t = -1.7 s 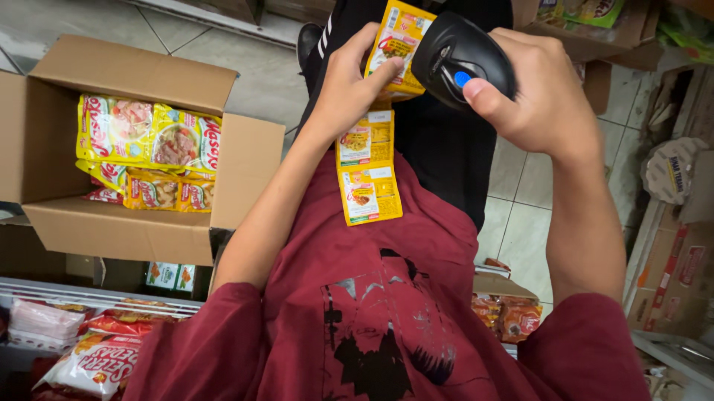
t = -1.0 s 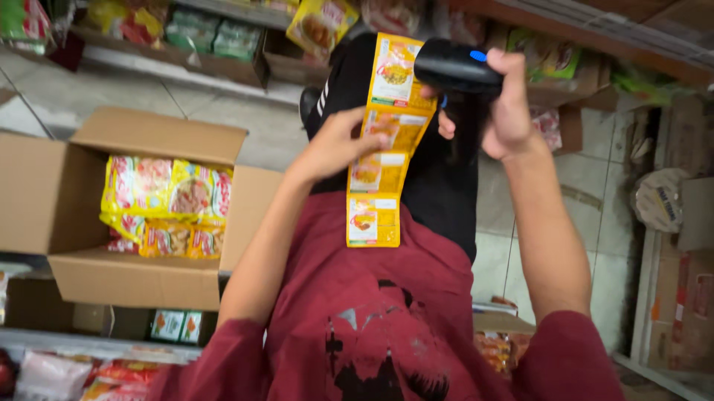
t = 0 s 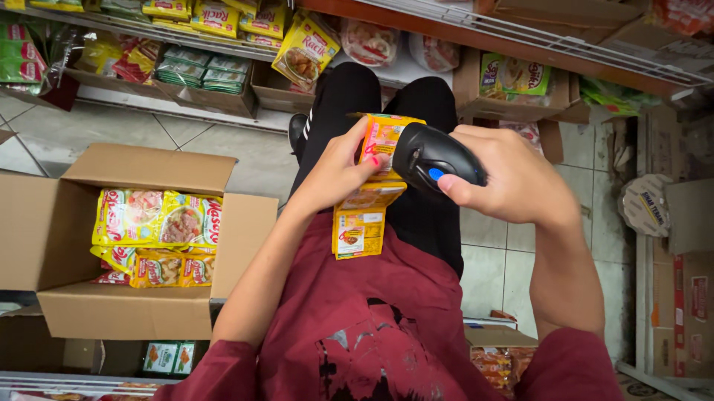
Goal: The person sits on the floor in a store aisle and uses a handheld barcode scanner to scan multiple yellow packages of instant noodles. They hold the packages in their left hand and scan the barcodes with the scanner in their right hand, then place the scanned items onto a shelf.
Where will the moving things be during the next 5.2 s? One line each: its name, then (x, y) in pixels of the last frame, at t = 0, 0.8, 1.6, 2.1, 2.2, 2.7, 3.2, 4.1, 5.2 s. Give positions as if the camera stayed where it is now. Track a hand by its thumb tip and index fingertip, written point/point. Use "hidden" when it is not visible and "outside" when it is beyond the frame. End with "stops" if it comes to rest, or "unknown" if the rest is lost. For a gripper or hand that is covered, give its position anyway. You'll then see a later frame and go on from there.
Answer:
black handheld barcode scanner: (437, 159) (439, 170) (443, 145) (433, 155) (433, 156) (437, 152) (441, 164) (446, 156) (432, 176)
strip of yellow Masako sachets: (374, 184) (382, 158) (380, 189) (377, 188) (378, 189) (386, 184) (386, 188) (388, 187) (380, 191)
left hand: (384, 158)/(384, 121) (385, 148)/(390, 102) (385, 147)/(385, 127) (382, 147)/(385, 127) (384, 147)/(386, 128) (382, 141)/(384, 89) (391, 158)/(393, 139) (375, 157)/(384, 111) (383, 167)/(385, 137)
right hand: (444, 186)/(453, 163) (470, 163)/(422, 160) (454, 154)/(452, 148) (437, 179)/(441, 155) (440, 179)/(443, 157) (456, 153)/(433, 159) (444, 183)/(452, 162) (470, 153)/(438, 162) (434, 203)/(443, 174)

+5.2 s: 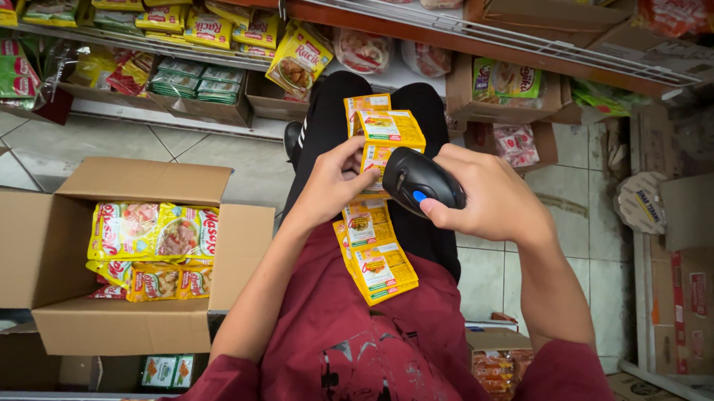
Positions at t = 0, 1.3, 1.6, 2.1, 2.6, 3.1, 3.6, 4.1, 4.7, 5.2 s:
black handheld barcode scanner: (423, 182) (408, 165) (409, 163) (414, 169) (410, 165) (415, 171) (409, 129) (399, 137) (399, 165) (398, 157)
strip of yellow Masako sachets: (374, 198) (366, 195) (365, 194) (362, 188) (359, 187) (367, 187) (368, 179) (358, 155) (362, 179) (356, 165)
left hand: (376, 175)/(377, 145) (372, 169)/(374, 142) (369, 163)/(373, 134) (367, 162)/(365, 132) (364, 163)/(366, 133) (370, 161)/(363, 125) (352, 152)/(342, 112) (357, 133)/(358, 113) (360, 156)/(351, 123) (358, 158)/(358, 128)
right hand: (426, 208)/(434, 179) (407, 189)/(421, 165) (409, 179)/(423, 163) (415, 185)/(422, 172) (410, 187)/(426, 168) (421, 190)/(422, 162) (435, 129)/(405, 139) (402, 147)/(410, 136) (395, 182)/(407, 161) (400, 178)/(414, 156)

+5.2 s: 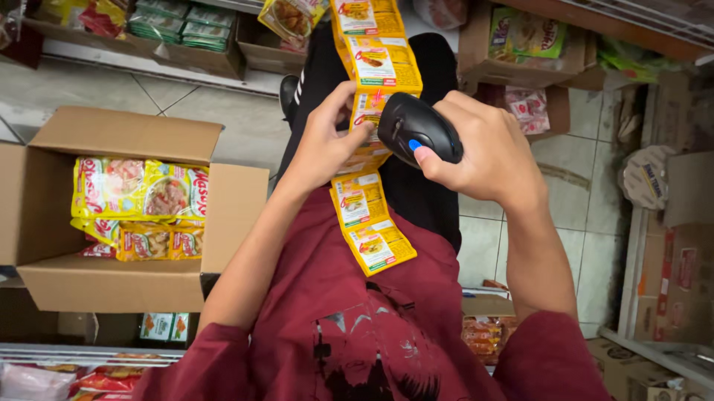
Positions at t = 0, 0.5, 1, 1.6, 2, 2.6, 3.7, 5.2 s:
black handheld barcode scanner: (418, 130) (422, 130) (437, 128) (421, 147) (411, 153) (413, 157) (434, 130) (429, 125)
strip of yellow Masako sachets: (368, 134) (373, 130) (385, 127) (379, 128) (370, 130) (372, 130) (381, 141) (378, 126)
left hand: (371, 126)/(373, 91) (377, 125)/(375, 83) (385, 127)/(389, 118) (381, 132)/(383, 105) (372, 135)/(373, 107) (367, 133)/(368, 106) (375, 144)/(366, 81) (373, 134)/(370, 89)
right hand: (419, 155)/(436, 129) (423, 154)/(430, 123) (461, 130)/(433, 137) (422, 167)/(431, 147) (414, 180)/(422, 144) (415, 186)/(427, 148) (459, 125)/(419, 129) (453, 118)/(418, 129)

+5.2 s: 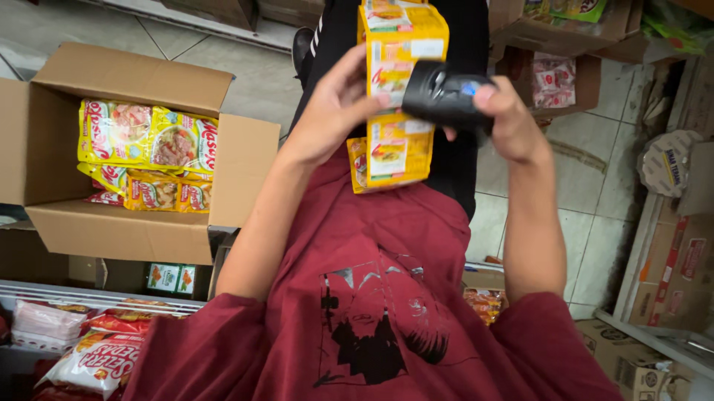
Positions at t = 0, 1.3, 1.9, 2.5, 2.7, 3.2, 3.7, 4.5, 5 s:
black handheld barcode scanner: (448, 97) (435, 109) (447, 103) (434, 119) (437, 121) (467, 80) (453, 112) (454, 125) (452, 123)
strip of yellow Masako sachets: (393, 95) (383, 83) (384, 78) (385, 75) (386, 73) (407, 61) (402, 59) (407, 56) (412, 53)
left hand: (387, 102)/(387, 52) (382, 95)/(384, 53) (382, 101)/(387, 78) (380, 97)/(384, 76) (380, 98)/(383, 69) (390, 107)/(393, 55) (389, 85)/(394, 57) (386, 83)/(390, 48) (397, 83)/(395, 44)
right hand: (477, 90)/(435, 101) (441, 134)/(445, 103) (454, 119)/(464, 107) (435, 149)/(450, 116) (438, 152)/(449, 113) (501, 83)/(451, 97) (452, 138)/(467, 111) (449, 158)/(470, 119) (446, 158)/(470, 119)

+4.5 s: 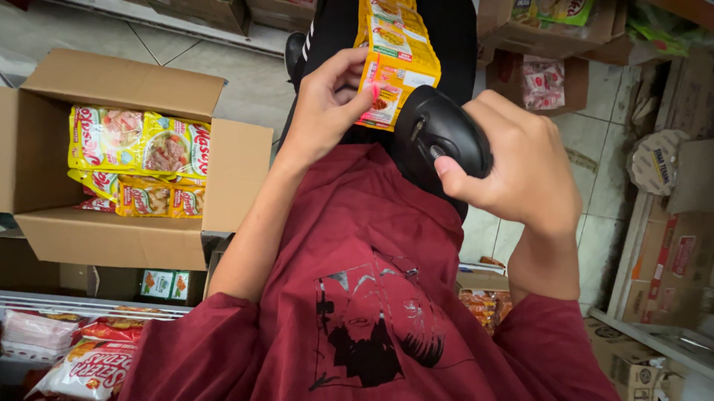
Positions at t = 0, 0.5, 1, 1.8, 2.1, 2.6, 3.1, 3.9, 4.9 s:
black handheld barcode scanner: (442, 131) (440, 130) (482, 91) hidden hidden hidden hidden hidden hidden
strip of yellow Masako sachets: (395, 65) (400, 61) (410, 53) outside outside outside outside outside outside
left hand: (376, 91)/(378, 57) (386, 91)/(384, 53) (380, 68)/(369, 26) (442, 29)/outside outside unknown
right hand: (439, 165)/(459, 125) (436, 165)/(459, 126) (521, 84)/(454, 84) unknown

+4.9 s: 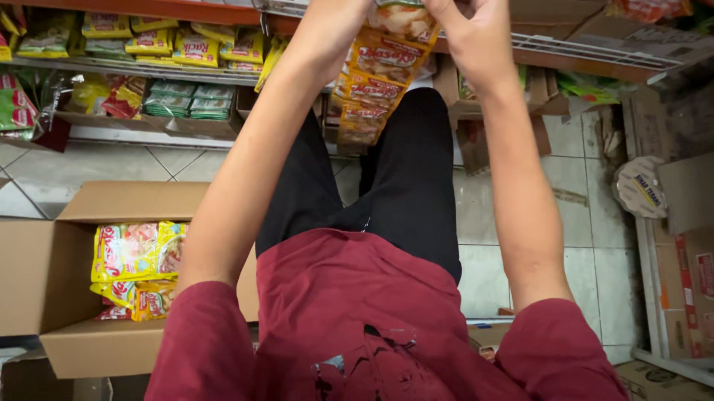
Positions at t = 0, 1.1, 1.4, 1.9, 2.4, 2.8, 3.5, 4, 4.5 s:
strip of yellow Masako sachets: (382, 67) (384, 88) (361, 88) (369, 102) (367, 76) (391, 70) (400, 14) outside outside
left hand: outside (395, 62)/(381, 37) (354, 51)/(343, 34) (343, 70)/(329, 54) (371, 74)/(351, 54) (393, 81)/(372, 60) outside outside outside
right hand: outside (400, 29)/(403, 17) (369, 111)/(369, 96) (384, 84)/(384, 68) (396, 70)/(411, 68) (436, 88)/(380, 79) (423, 8)/outside outside outside

